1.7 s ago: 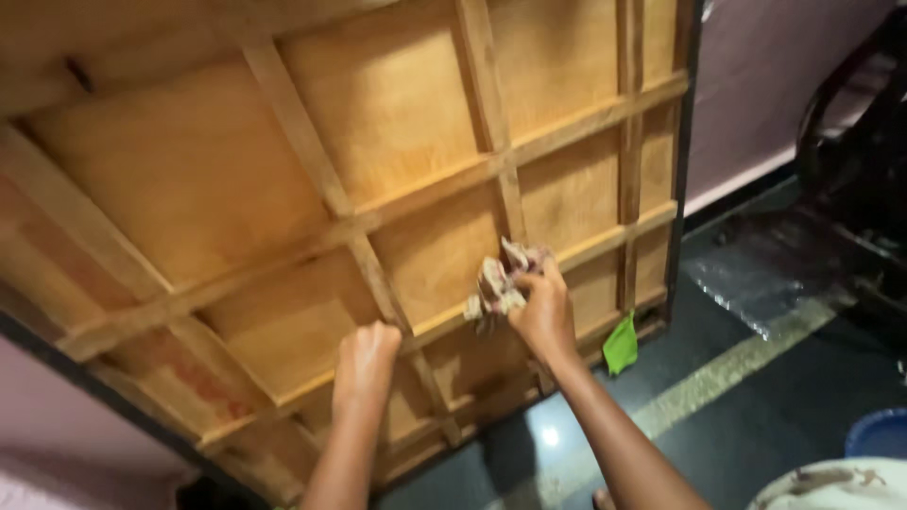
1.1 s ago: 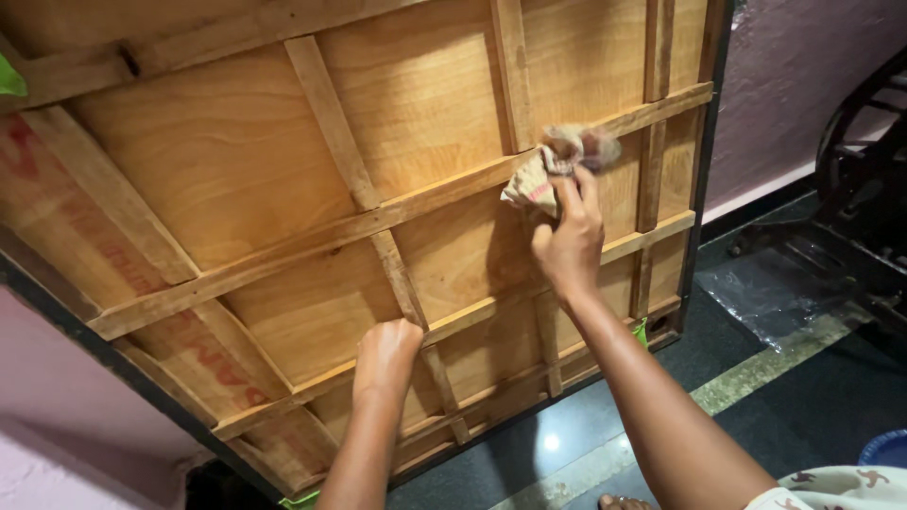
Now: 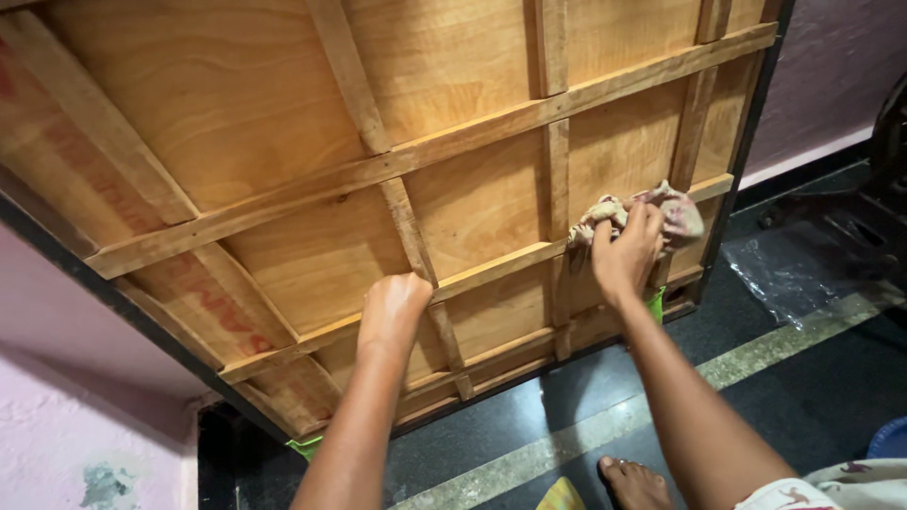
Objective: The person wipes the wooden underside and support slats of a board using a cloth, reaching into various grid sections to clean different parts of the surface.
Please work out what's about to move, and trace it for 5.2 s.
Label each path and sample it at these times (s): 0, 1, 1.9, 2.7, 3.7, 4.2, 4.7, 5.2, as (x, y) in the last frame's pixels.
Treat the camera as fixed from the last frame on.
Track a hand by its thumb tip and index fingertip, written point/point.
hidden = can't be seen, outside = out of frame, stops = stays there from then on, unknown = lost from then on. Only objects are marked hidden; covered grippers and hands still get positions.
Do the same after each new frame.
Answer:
beige and pink checked cloth: (641, 215) (756, 130) (723, 85) (604, 226) (502, 244) (427, 274) (388, 367) (382, 388)
left hand: (402, 297)/(410, 299) (405, 303)/(412, 305) (405, 294)/(413, 301) (404, 289)/(411, 295) (406, 294)/(413, 296) (412, 300)/(412, 291) (307, 343)/(310, 351) (346, 360)/(359, 360)
right hand: (609, 224)/(626, 199) (725, 159)/(746, 146) (689, 114)/(700, 120) (578, 255)/(583, 261) (490, 281)/(487, 259) (431, 276)/(415, 276) (457, 294)/(464, 292) (385, 386)/(384, 335)

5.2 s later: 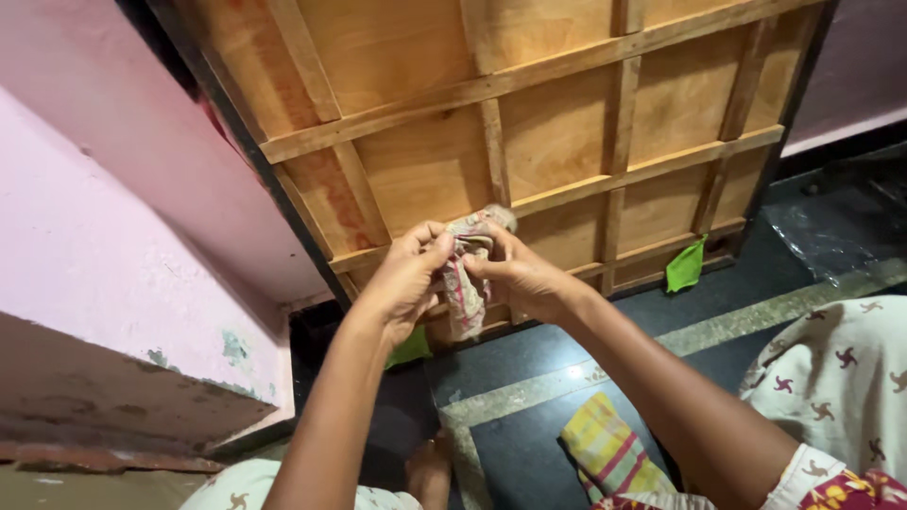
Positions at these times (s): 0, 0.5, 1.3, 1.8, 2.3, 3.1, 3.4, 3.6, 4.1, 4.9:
beige and pink checked cloth: (468, 266) (398, 118) (316, 157) (359, 241) (357, 233) (376, 307) (359, 278) (373, 278) (380, 298) (437, 292)
left hand: (443, 238)/(452, 240) (334, 216)/(334, 216) (295, 224)/(298, 226) (285, 242)/(291, 240) (265, 254)/(273, 251) (273, 271)/(287, 265) (278, 269)/(294, 263) (288, 275)/(299, 267) (312, 267)/(321, 261) (371, 251)/(378, 245)
right hand: (472, 263)/(466, 230) (406, 174)/(377, 135) (323, 217)/(301, 195) (360, 270)/(335, 251) (357, 262)/(335, 257) (381, 320)/(354, 305) (355, 299)/(341, 287) (366, 294)/(361, 289) (400, 313)/(391, 295) (430, 313)/(417, 302)

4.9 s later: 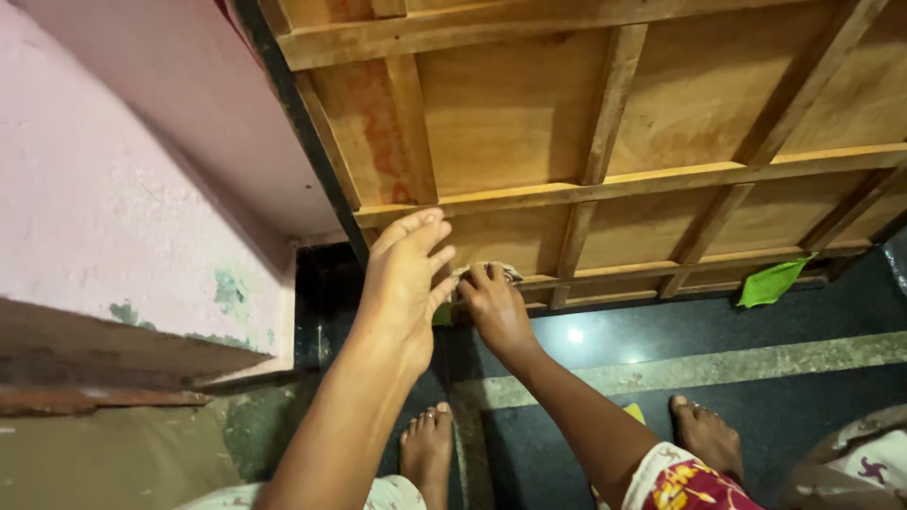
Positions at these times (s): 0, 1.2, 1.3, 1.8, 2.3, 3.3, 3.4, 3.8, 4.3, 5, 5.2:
beige and pink checked cloth: (489, 275) (541, 258) (545, 246) (479, 239) (503, 278) (636, 231) (632, 257) (647, 213) (645, 257) (758, 182) (745, 208)
left hand: (436, 226)/(440, 215) (447, 216)/(457, 208) (440, 214)/(452, 206) (422, 200)/(435, 194) (397, 156)/(406, 153) (498, 175)/(496, 173) (505, 179)/(501, 180) (531, 171)/(529, 172) (544, 167)/(539, 166) (574, 160)/(568, 162) (558, 149)/(558, 152)
right hand: (477, 299)/(463, 283) (555, 268)/(563, 257) (566, 251)/(579, 241) (476, 256)/(474, 234) (504, 296)/(483, 280) (616, 242)/(616, 238) (611, 264)/(611, 259) (667, 224)/(679, 195) (668, 267)/(666, 257) (766, 223)/(811, 173) (747, 233)/(779, 191)

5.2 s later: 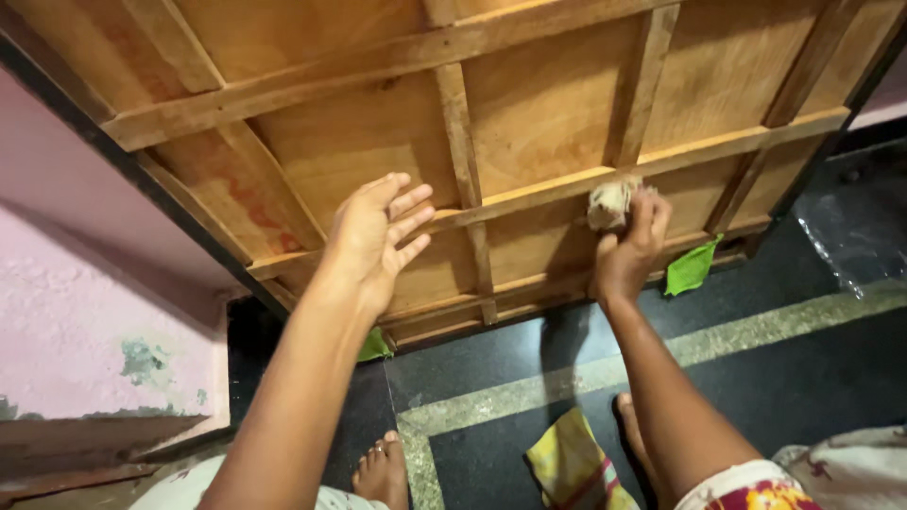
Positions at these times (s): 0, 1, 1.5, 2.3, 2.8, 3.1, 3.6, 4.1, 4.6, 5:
beige and pink checked cloth: (612, 203) (626, 242) (705, 167) (634, 248) (655, 152) (607, 228) (706, 251) (719, 220) outside (854, 39)
left hand: (396, 176)/(411, 175) (409, 198)/(424, 197) (425, 205)/(441, 204) (474, 182)/(488, 179) (557, 157)/(555, 164) (625, 167)/(636, 169) (563, 116)/(593, 133) (679, 102)/(685, 100) (631, 188)/(696, 69) (616, 195)/(669, 83)
right hand: (620, 225)/(635, 183) (619, 246)/(630, 238) (677, 200)/(701, 167) (606, 257)/(601, 245) (768, 111)/(656, 119) (768, 151)/(696, 178) (905, 173)/(899, 139) (834, 150)/(817, 141) outside (801, 55)/outside

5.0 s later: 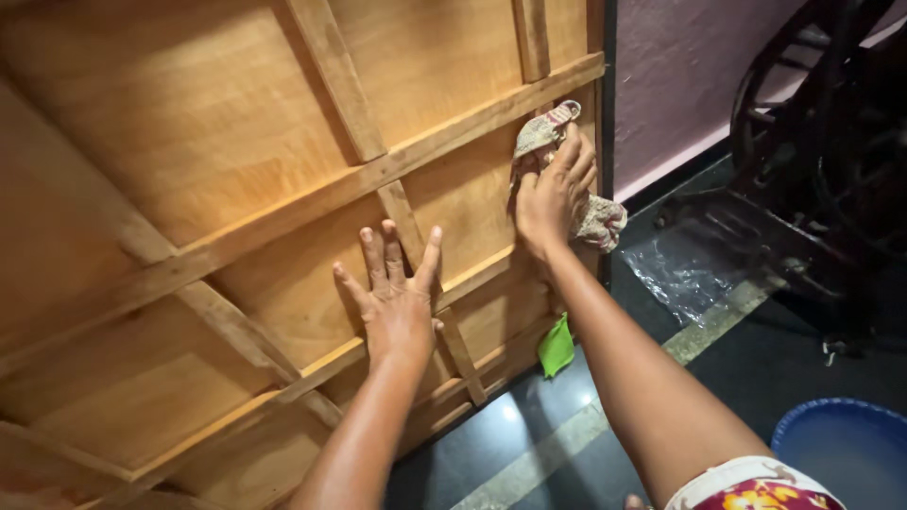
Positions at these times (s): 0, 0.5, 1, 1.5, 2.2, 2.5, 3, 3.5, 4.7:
beige and pink checked cloth: (563, 163) (560, 136) (569, 211) (585, 163) (565, 307) (581, 227) (594, 225) (585, 276) (531, 336)
left hand: (437, 326)/(435, 232) (439, 315)/(434, 225) (441, 312)/(436, 225) (436, 312)/(435, 229) (423, 302)/(437, 228) (407, 291)/(434, 225) (403, 297)/(435, 225) (402, 293)/(435, 225) (402, 289)/(438, 219)
right hand: (536, 179)/(572, 130) (524, 145)/(576, 87) (559, 225)/(579, 185) (573, 178)/(600, 131) (588, 295)/(590, 271) (561, 243)/(584, 220) (582, 236)/(592, 226) (579, 295)/(589, 267) (517, 355)/(516, 333)

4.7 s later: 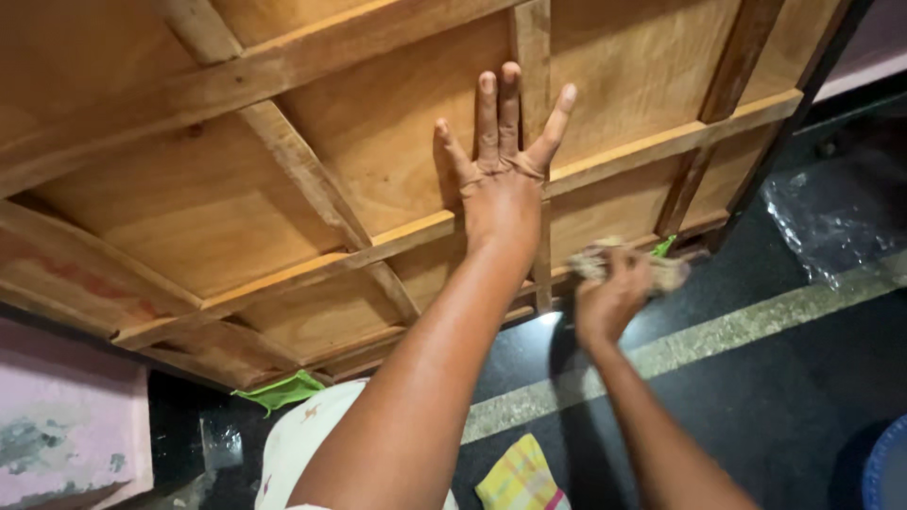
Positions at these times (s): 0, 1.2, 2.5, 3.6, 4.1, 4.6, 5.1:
beige and pink checked cloth: (624, 264) (586, 290) outside outside (247, 69) outside outside
left hand: (495, 173)/(569, 85) (492, 178)/(566, 94) (338, 180)/(266, 123) (335, 177)/(282, 133) (306, 161)/(251, 113) (273, 155)/(215, 106) (264, 124)/(265, 115)
right hand: (599, 280)/(606, 256) (587, 281)/(600, 274) (399, 69)/outside outside (289, 42)/outside outside outside

